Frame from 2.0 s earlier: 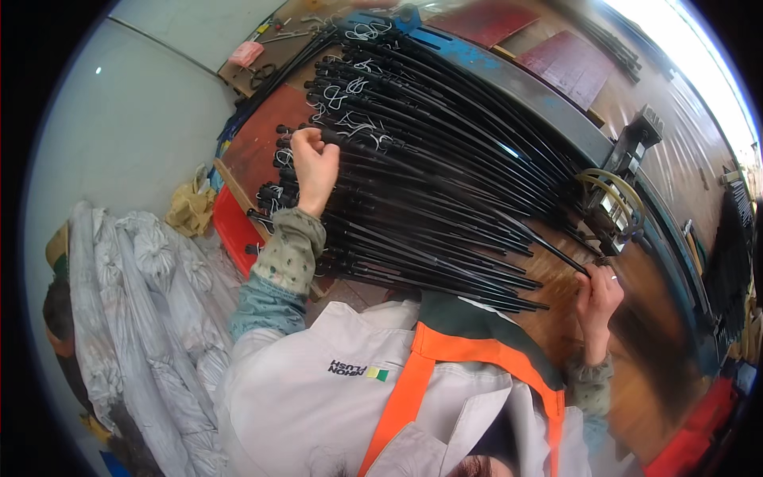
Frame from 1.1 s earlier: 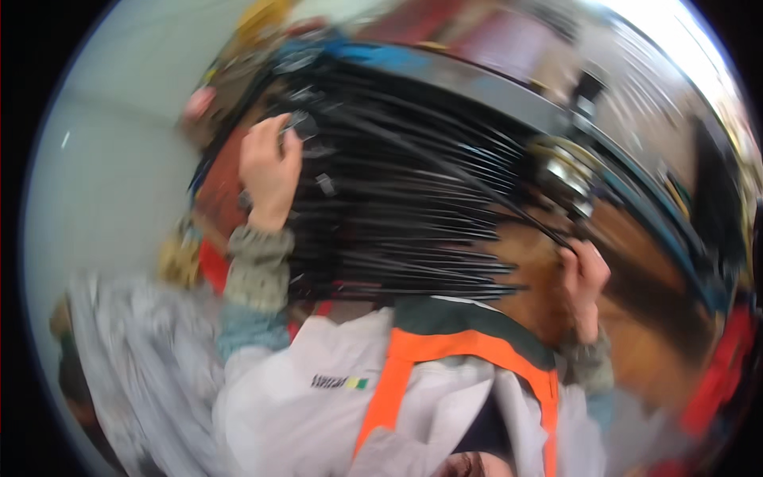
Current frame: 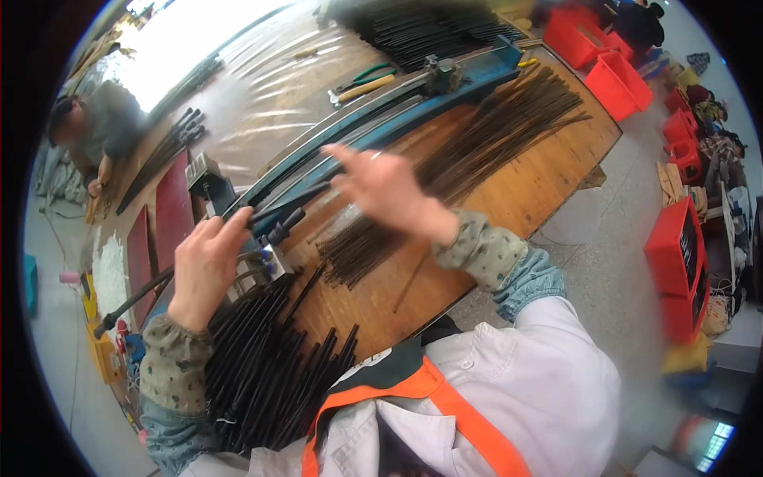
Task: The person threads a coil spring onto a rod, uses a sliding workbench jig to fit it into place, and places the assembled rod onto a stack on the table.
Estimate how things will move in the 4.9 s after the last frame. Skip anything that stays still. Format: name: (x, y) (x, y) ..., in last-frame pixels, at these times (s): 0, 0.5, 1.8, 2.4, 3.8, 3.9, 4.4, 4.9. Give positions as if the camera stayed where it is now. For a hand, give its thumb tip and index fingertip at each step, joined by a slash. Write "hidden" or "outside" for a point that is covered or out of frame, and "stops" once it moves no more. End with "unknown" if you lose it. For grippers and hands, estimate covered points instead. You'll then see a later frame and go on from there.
black rod with handle: (209, 248) (189, 278) (139, 343) (174, 270) (183, 264) (185, 263) hidden hidden
long coil spring: (364, 176) (301, 213) (175, 182) (333, 140) hidden hidden hidden hidden
long coil spring: hidden hidden hidden hidden hidden hidden (378, 202) (412, 202)
black jig lever: (290, 222) (290, 222) (290, 222) (290, 222) (286, 224) (306, 213) (292, 220) (292, 220)
left hand: (239, 234)/(245, 209) (212, 267)/(214, 242) (145, 325)/(137, 319) (215, 232)/(209, 237) (210, 232)/(206, 233) (207, 232)/(203, 232) (301, 312)/(294, 315) (304, 323)/(299, 316)
right hand: (331, 188)/(328, 145) (294, 218)/(270, 198) (221, 234)/(224, 228) (388, 97)/(392, 95) (315, 213)/(305, 205) (344, 200)/(334, 196) (337, 252)/(327, 246) (345, 257)/(333, 255)

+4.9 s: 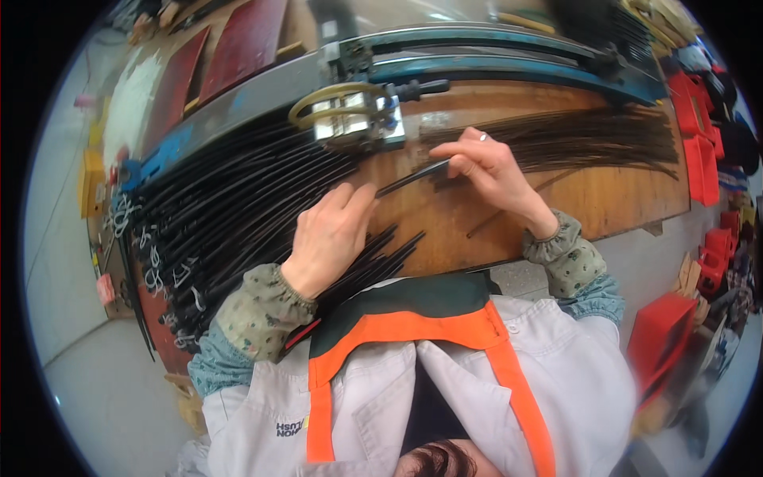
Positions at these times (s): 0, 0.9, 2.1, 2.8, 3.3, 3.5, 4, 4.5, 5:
black rod with handle: (304, 230) (403, 54) (244, 120) (265, 118) (128, 106) (112, 168) (131, 185) (219, 97) (228, 95)
long coil spring: (548, 145) (571, 106) (464, 88) (514, 91) outside outside (416, 10) (463, 39) hidden
left hand: (371, 206)/(370, 195) (444, 73)/(464, 61) (296, 109)/(313, 81) (278, 111)/(309, 67) (149, 80)/(147, 74) (126, 142)/(122, 134) (159, 144)/(153, 134) (311, 63)/(295, 63) (315, 63)/(301, 70)
right hand: (450, 158)/(437, 149) (543, 79)/(555, 61) (465, 85)/(463, 80) (476, 89)/(484, 63) (392, 30)/(389, 28) (309, 40)/(310, 36) (449, 30)/(452, 32) (545, 43)/(547, 45) (522, 56)/(514, 36)

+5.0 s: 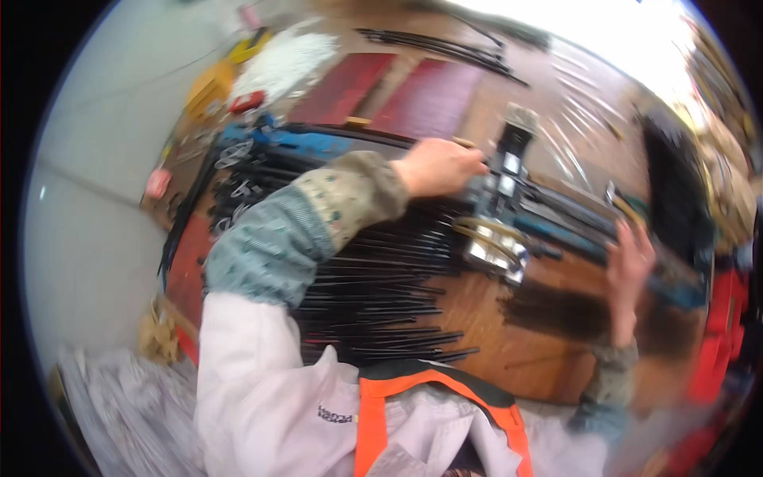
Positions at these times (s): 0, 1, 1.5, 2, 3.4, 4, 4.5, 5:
black rod with handle: hidden hidden hidden (330, 281) (554, 207) (540, 196) (500, 182) (378, 85)
long coil spring: hidden hidden hidden hidden (638, 297) (634, 282) (624, 285) (613, 149)
left hand: (480, 171)/(465, 167) (470, 155)/(462, 148) (416, 134)/(418, 131) (372, 289)/(370, 284) (571, 227)/(599, 220) (560, 217)/(581, 213) (520, 194)/(553, 188) (414, 99)/(411, 84)
right hand: (617, 245)/(621, 228) (530, 361)/(531, 346) (536, 322)/(533, 314) (543, 308)/(542, 308) (626, 293)/(650, 279) (635, 283)/(654, 275) (609, 265)/(622, 250) (551, 196)/(549, 187)

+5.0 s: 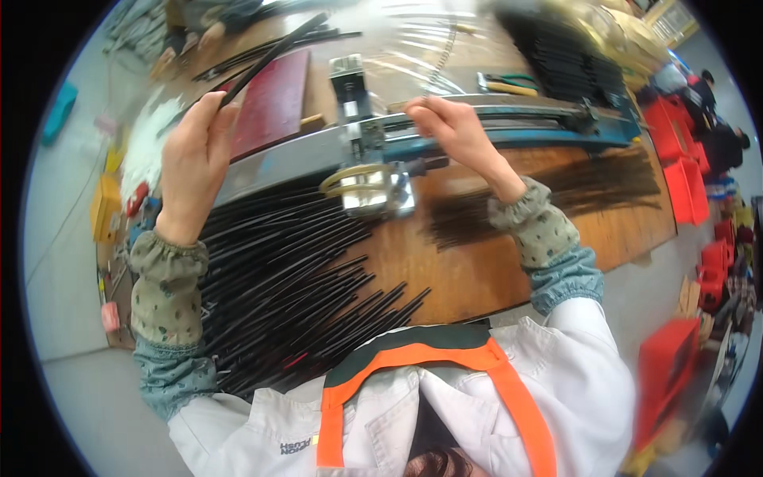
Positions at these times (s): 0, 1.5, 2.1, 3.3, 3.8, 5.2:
black rod with handle: (197, 119) (254, 154) (263, 152) hidden hidden hidden
black rod with handle: hidden hidden hidden (262, 238) (263, 232) (387, 140)
long coil spring: (451, 42) (457, 111) hidden hidden hidden hidden
left hand: (229, 111)/(222, 101) (336, 136)/(322, 132) (329, 130)/(319, 135) (310, 237)/(300, 232) (326, 228)/(309, 219) (431, 145)/(449, 131)
right hand: (413, 116)/(409, 110) (533, 113)/(533, 111) (478, 168)/(475, 147) (440, 211)/(439, 206) (452, 200)/(450, 199) (537, 155)/(552, 131)

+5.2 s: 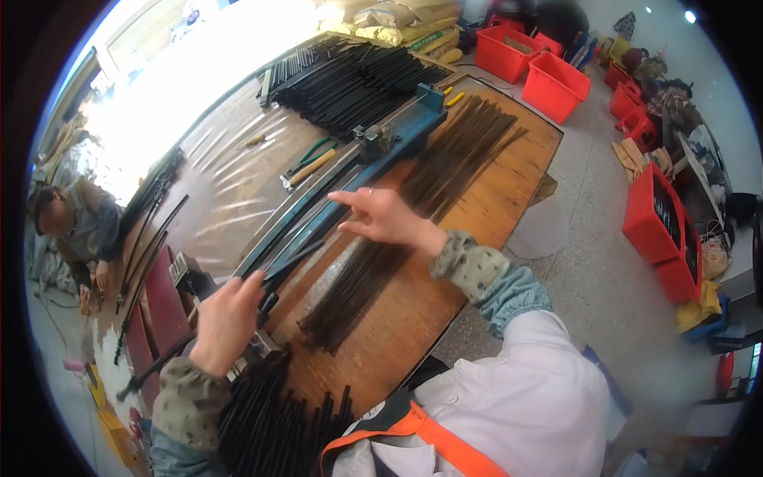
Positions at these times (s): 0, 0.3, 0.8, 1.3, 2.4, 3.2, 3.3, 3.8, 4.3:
black rod with handle: (221, 320) (242, 289) (209, 308) (201, 357) (149, 417) (174, 362) (176, 363) (177, 366) (181, 354)
long coil spring: (364, 221) (384, 204) (298, 243) (258, 314) (138, 264) (283, 222) (284, 224) hidden hidden
left hand: (252, 296)/(254, 277) (283, 273)/(286, 254) (222, 302)/(223, 279) (215, 353)/(215, 329) (150, 408)/(144, 402) (204, 319)/(202, 323) stops
right hand: (349, 217)/(342, 189) (363, 196)/(358, 173) (299, 270)/(287, 224) (263, 313)/(250, 298) (197, 324)/(198, 318) (328, 180)/(326, 175) (328, 180)/(326, 176) (297, 239)/(279, 231) (295, 293)/(282, 286)

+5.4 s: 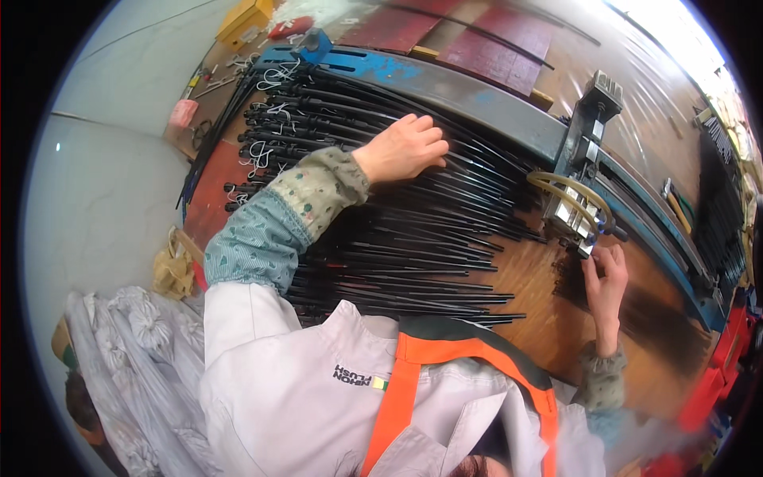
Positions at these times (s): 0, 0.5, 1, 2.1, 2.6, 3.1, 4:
black rod with handle: (399, 129) (424, 116) hidden hidden hidden (492, 226) (629, 196)
long coil spring: hidden hidden hidden hidden hidden (638, 329) (662, 312)
left hand: (440, 162)/(434, 153) (477, 153)/(478, 141) (441, 141)/(444, 123) (443, 141)/(448, 129) (427, 146)/(458, 130) (535, 266)/(560, 257) (635, 231)/(654, 234)
right hand: (591, 257)/(595, 251) (569, 260)/(572, 250) (548, 250)/(550, 244) (556, 252)/(559, 252) (554, 252)/(557, 252) (574, 287)/(578, 280) (650, 268)/(673, 258)

